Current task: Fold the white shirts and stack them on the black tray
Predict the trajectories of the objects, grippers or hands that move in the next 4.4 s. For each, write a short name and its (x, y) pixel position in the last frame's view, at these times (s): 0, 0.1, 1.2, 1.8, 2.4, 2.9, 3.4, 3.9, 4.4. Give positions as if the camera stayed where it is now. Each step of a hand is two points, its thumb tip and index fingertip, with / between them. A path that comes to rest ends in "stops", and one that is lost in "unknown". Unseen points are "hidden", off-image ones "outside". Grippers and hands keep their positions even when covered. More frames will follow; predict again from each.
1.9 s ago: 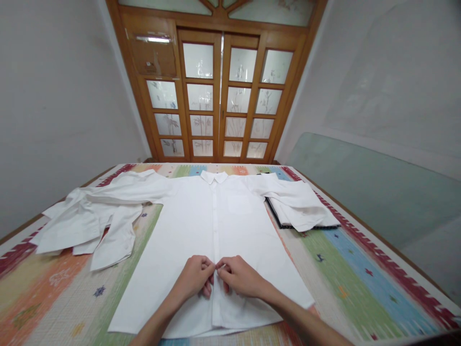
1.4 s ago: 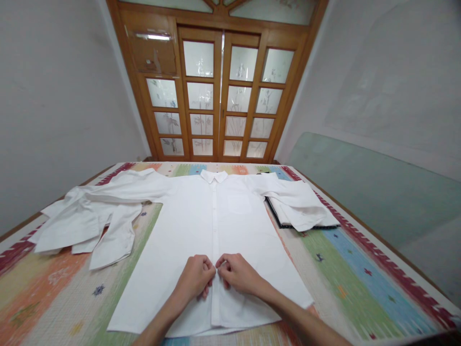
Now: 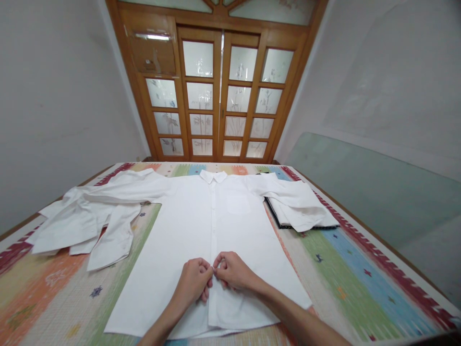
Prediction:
left hand: (215, 268)/(213, 274) (216, 267)/(213, 274) (214, 267)/(212, 270) (215, 267)/(213, 273) (212, 268)/(212, 272) (209, 266)/(208, 275) (206, 255)/(206, 239) (162, 239)/(159, 227) (218, 258)/(222, 239)
right hand: (218, 273)/(213, 270) (217, 274)/(213, 270) (217, 273)/(214, 269) (218, 273)/(215, 271) (218, 271)/(218, 274) (216, 272)/(217, 272) (228, 326)/(216, 273) (265, 265)/(272, 243) (229, 238)/(226, 225)

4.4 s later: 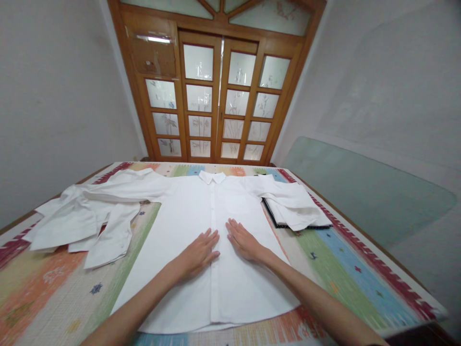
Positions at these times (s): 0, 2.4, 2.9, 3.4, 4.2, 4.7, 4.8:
right hand: (228, 236)/(225, 225) (205, 210)/(210, 199) (205, 210)/(209, 199) (207, 208)/(208, 200) (205, 187)/(200, 187) (230, 197)/(228, 198) (228, 200)/(227, 200)

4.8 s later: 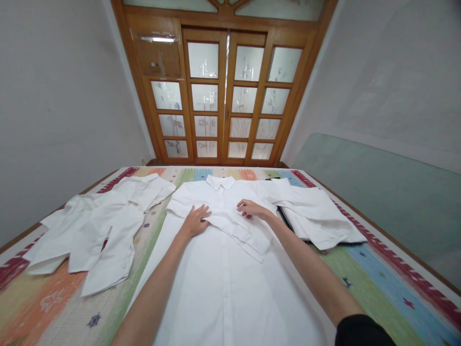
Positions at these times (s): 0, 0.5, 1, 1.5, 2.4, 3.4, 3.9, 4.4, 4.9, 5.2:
white button-up shirt: (224, 248) (224, 250) (224, 250) (223, 245) (222, 241) stops
left hand: (208, 222)/(212, 213) (205, 218)/(210, 213) (204, 214)/(209, 213) (189, 191)/(194, 189) (181, 185)/(183, 185) (179, 194)/(178, 195) (182, 185)/(181, 189) (178, 181)/(173, 179) (197, 197)/(190, 193) (197, 203)/(193, 197)
right hand: (239, 210)/(237, 209) (245, 207)/(246, 203) (242, 199)/(248, 206) (245, 203)/(246, 211) (246, 205)/(247, 208) (260, 192)/(259, 193) (240, 201)/(241, 194) (234, 204)/(242, 194) (241, 200)/(242, 194) (244, 198)/(244, 193)

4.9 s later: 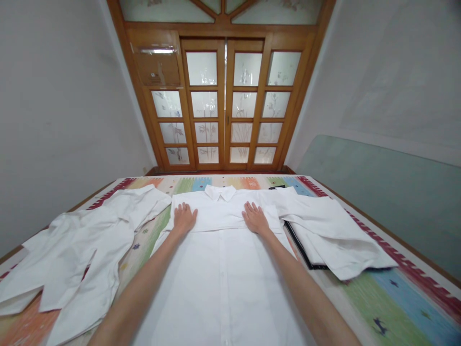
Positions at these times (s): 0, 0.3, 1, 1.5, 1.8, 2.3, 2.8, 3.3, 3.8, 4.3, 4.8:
left hand: (195, 210)/(187, 206) (195, 217)/(190, 210) (191, 227)/(182, 217) (192, 231)/(188, 218) (190, 226)/(186, 216) (192, 226)/(185, 216) (191, 226)/(185, 216) (204, 220)/(198, 213) (236, 217)/(241, 214) (207, 214)/(210, 207) (224, 212)/(223, 204)
right hand: (243, 213)/(244, 205) (246, 211)/(246, 205) (241, 221)/(248, 208) (256, 228)/(252, 224) (256, 225)/(252, 226) (250, 227)/(249, 224) (230, 233)/(230, 222) (257, 234)/(258, 223) (261, 233)/(262, 223) stops

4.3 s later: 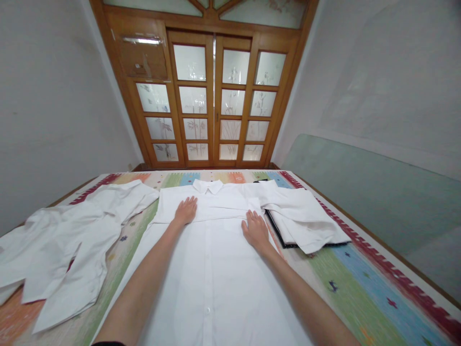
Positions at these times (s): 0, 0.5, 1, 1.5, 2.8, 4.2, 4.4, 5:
left hand: (195, 206)/(197, 200) (211, 204)/(210, 197) (194, 205)/(192, 198) (182, 207)/(179, 201) (185, 220)/(183, 211) stops
right hand: (244, 222)/(247, 213) (244, 222)/(246, 213) (246, 221)/(245, 215) (244, 222)/(242, 214) (301, 213)/(305, 213) unknown

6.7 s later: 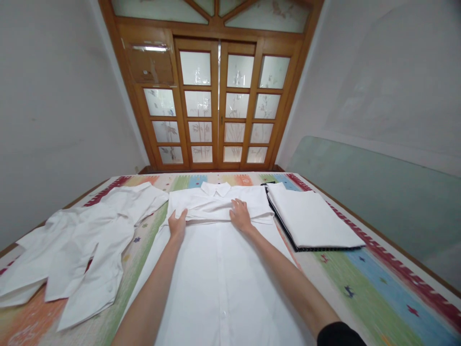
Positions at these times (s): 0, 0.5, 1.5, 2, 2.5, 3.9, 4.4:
left hand: (185, 209)/(182, 207) (178, 211)/(171, 208) (175, 213)/(174, 210) (176, 213)/(176, 210) (176, 213)/(176, 210) (173, 219)/(176, 212) (171, 221)/(172, 211)
right hand: (231, 210)/(231, 202) (230, 207)/(233, 200) (264, 213)/(263, 210) (259, 215)/(262, 209) (268, 209)/(264, 209) (268, 209)/(265, 208) (264, 209)/(262, 208)

